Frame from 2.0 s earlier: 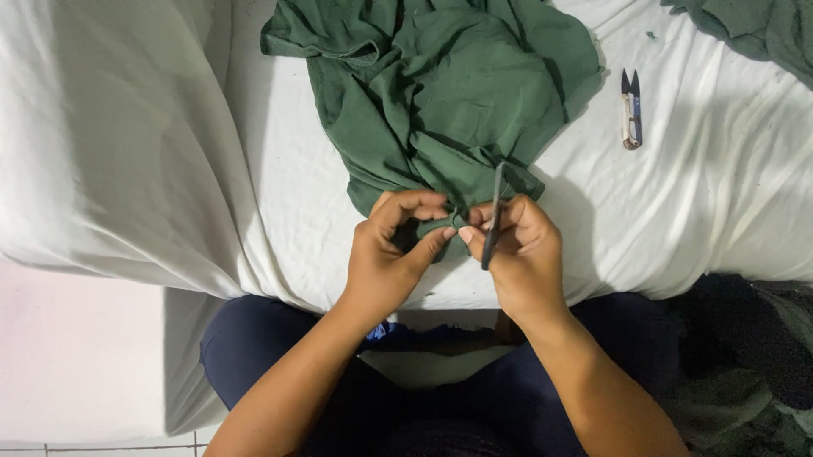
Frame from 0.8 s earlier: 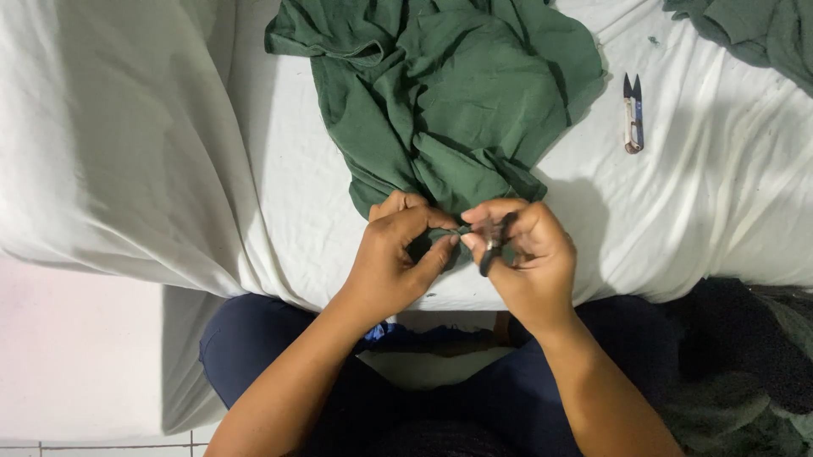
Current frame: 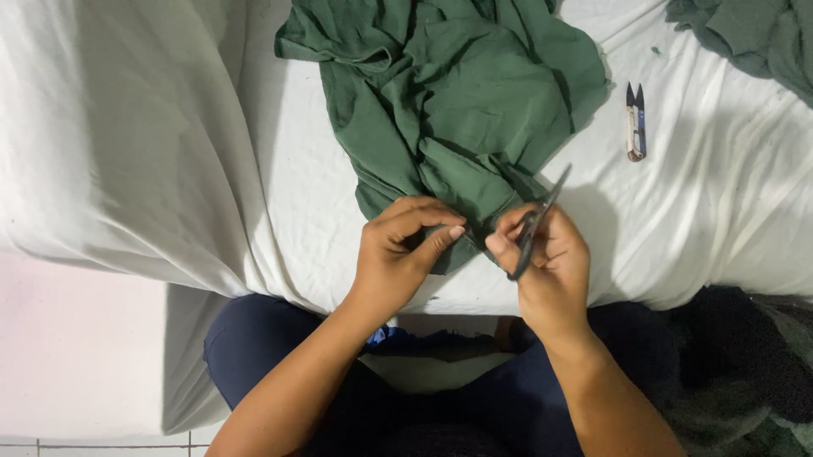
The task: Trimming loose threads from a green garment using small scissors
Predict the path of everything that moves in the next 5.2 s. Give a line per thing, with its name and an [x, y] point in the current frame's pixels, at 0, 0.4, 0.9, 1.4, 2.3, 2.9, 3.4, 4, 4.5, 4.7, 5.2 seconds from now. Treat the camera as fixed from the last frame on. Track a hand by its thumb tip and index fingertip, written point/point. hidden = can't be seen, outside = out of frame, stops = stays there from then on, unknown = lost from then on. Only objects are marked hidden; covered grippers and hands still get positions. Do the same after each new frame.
black-handled small scissors: [533, 225] [451, 263] [443, 264] [450, 259] [453, 246] [532, 206] [490, 223] [483, 233] [502, 227] [494, 244] [495, 227]
left hand: [464, 229]/[463, 221] [426, 207]/[429, 207] [420, 202]/[420, 205] [425, 201]/[425, 204] [432, 209]/[431, 211] [484, 339]/[463, 330] [465, 241]/[453, 226] [450, 237]/[451, 209] [452, 237]/[449, 204] [455, 241]/[451, 207] [462, 250]/[465, 211]
right hand: [488, 228]/[508, 229] [449, 282]/[440, 302] [454, 287]/[434, 316] [465, 271]/[440, 311] [463, 258]/[463, 297] [507, 218]/[504, 225] [458, 239]/[484, 242] [460, 241]/[492, 246] [466, 237]/[496, 243] [462, 236]/[500, 247] [470, 231]/[499, 241]

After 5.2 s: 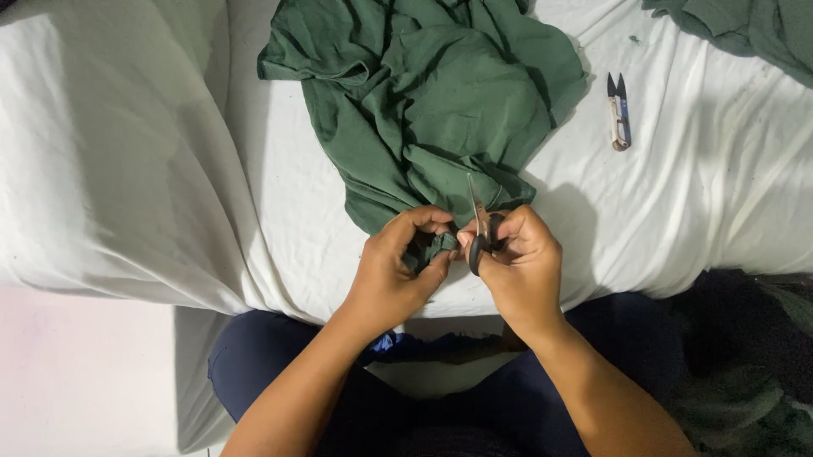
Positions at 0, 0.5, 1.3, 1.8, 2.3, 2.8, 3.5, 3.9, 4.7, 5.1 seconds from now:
black-handled small scissors: [480, 231] [504, 218] [487, 225] [499, 219] [521, 254] [476, 254] [500, 238] [494, 235] [486, 240] [478, 250]
left hand: [448, 256]/[447, 218] [438, 245]/[431, 210] [445, 244]/[434, 223] [446, 244]/[442, 239] [436, 234]/[435, 236] [447, 243]/[444, 248] [435, 233]/[435, 239] [438, 239]/[439, 248] [443, 230]/[445, 223] [435, 233]/[437, 234]
right hand: [457, 236]/[485, 244] [471, 229]/[489, 241] [464, 240]/[495, 243] [465, 233]/[493, 236] [482, 239]/[514, 249] [458, 241]/[489, 255] [458, 244]/[480, 236] [455, 241]/[475, 236] [457, 241]/[486, 247] [449, 245]/[483, 251]

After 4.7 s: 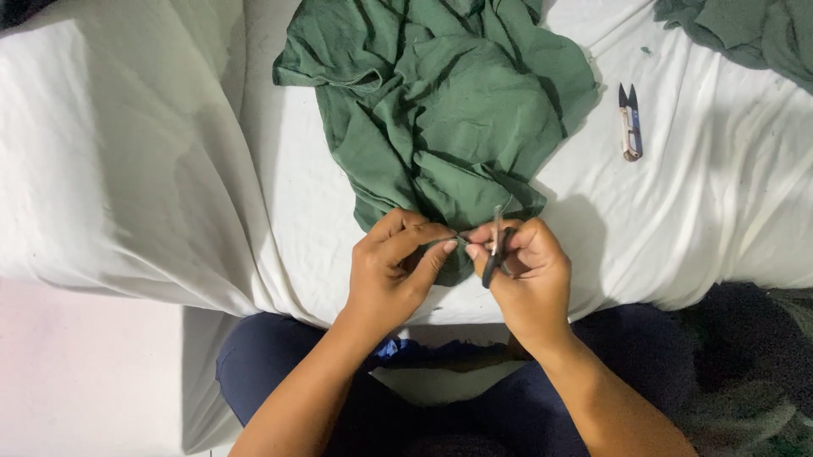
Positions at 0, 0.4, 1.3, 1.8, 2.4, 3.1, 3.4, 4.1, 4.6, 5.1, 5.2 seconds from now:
black-handled small scissors: [495, 248] [487, 257] [496, 246] [497, 249] [508, 237] [488, 270] [464, 279] [486, 266] [516, 247] [491, 266] [491, 262]
left hand: [453, 236]/[456, 229] [445, 239]/[447, 241] [453, 246]/[456, 239] [456, 244]/[453, 244] [445, 244]/[447, 255] [444, 243]/[444, 256] [453, 246]/[451, 258] [448, 246]/[447, 254] [446, 244]/[449, 250] [435, 235]/[442, 243] [438, 235]/[443, 245]
right hand: [466, 248]/[495, 254] [458, 251]/[492, 259] [457, 255]/[486, 254] [466, 254]/[496, 257] [464, 246]/[492, 246] [455, 258]/[479, 268] [461, 251]/[479, 273] [453, 263]/[491, 265] [468, 246]/[493, 246] [453, 258]/[487, 259] [460, 253]/[494, 261]

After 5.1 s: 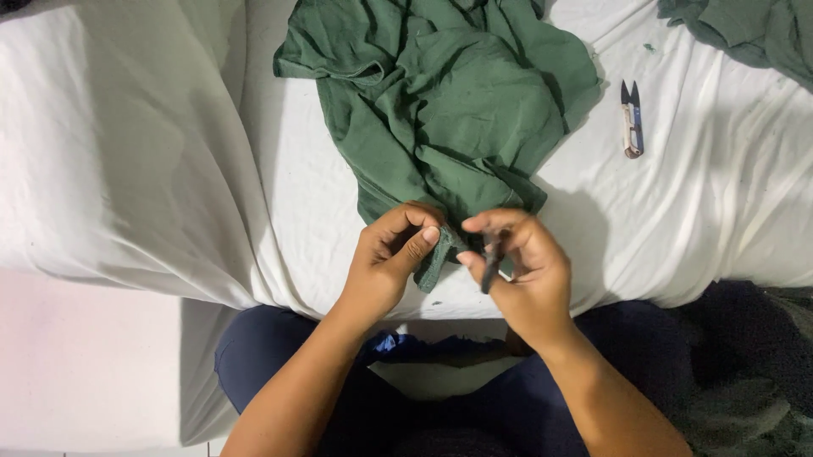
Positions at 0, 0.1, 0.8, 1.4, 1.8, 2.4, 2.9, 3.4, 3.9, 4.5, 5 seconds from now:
black-handled small scissors: [492, 260] [492, 257] [504, 241] [524, 240] [509, 255] [506, 254] [502, 253] [480, 253] [473, 260] [470, 258] [443, 268]
left hand: [436, 228]/[443, 237] [439, 229]/[444, 239] [455, 241]/[459, 236] [453, 238]/[458, 241] [464, 250]/[468, 245] [462, 249]/[458, 234] [463, 250]/[461, 233] [462, 247]/[462, 230] [463, 254]/[460, 242] [423, 214]/[423, 214] [410, 207]/[414, 212]
right hand: [454, 252]/[488, 253] [461, 247]/[494, 256] [471, 241]/[499, 248] [486, 237]/[510, 243] [473, 245]/[503, 254] [478, 239]/[509, 255] [476, 238]/[505, 252] [475, 242]/[501, 258] [481, 243]/[493, 268] [451, 276]/[455, 280] [441, 286]/[439, 309]

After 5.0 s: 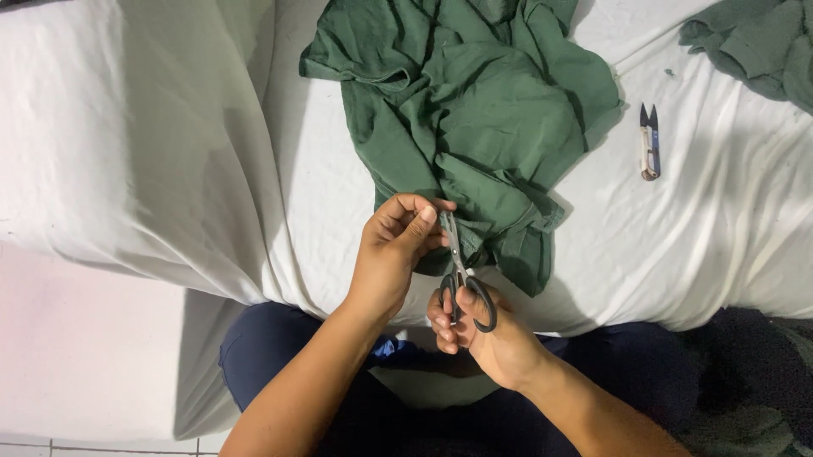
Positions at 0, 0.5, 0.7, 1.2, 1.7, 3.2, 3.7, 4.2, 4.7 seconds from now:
black-handled small scissors: [460, 273] [460, 269] [461, 264] [533, 249] [542, 223] [505, 266] [541, 239] [529, 240] [489, 264]
left hand: [431, 210]/[434, 216] [436, 212]/[438, 219] [443, 217]/[444, 223] [453, 225]/[452, 231] [477, 335]/[486, 340] [466, 246]/[471, 244] [443, 220]/[449, 223] [465, 245]/[466, 244] [467, 253]/[471, 255]
right hand: [458, 290]/[453, 313] [456, 285]/[451, 310] [461, 281]/[454, 305] [504, 266]/[515, 270] [502, 232]/[525, 242] [469, 268]/[507, 262] [501, 248]/[523, 250] [488, 252]/[512, 251] [466, 254]/[502, 269]

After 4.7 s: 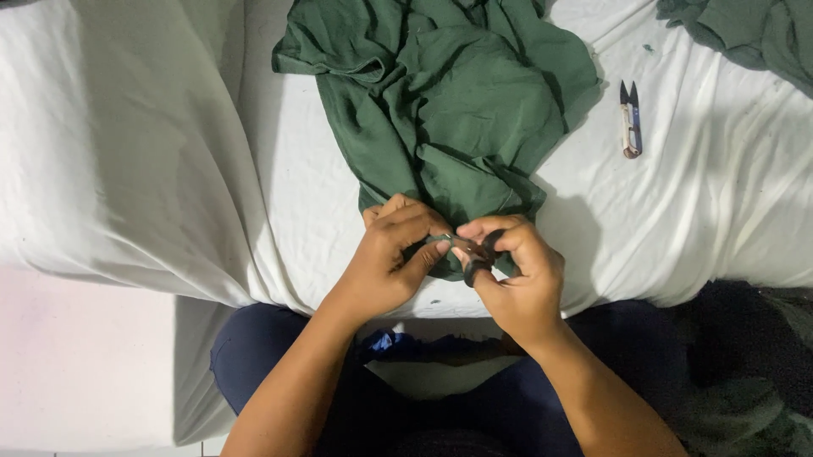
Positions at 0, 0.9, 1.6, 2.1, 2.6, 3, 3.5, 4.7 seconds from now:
black-handled small scissors: [475, 253] [495, 247] [497, 241] [480, 239] [459, 238] [456, 235] [458, 235] [463, 234]
left hand: [451, 243]/[456, 244] [449, 244]/[454, 251] [450, 244]/[457, 248] [429, 219]/[440, 223] [404, 200]/[413, 195] [405, 197]/[404, 186] [410, 200]/[406, 188] [401, 196]/[399, 184]
right hand: [452, 244]/[487, 256] [462, 242]/[493, 247] [472, 239]/[494, 246] [461, 250]/[496, 246] [470, 253]/[493, 247] [473, 256]/[493, 242] stops

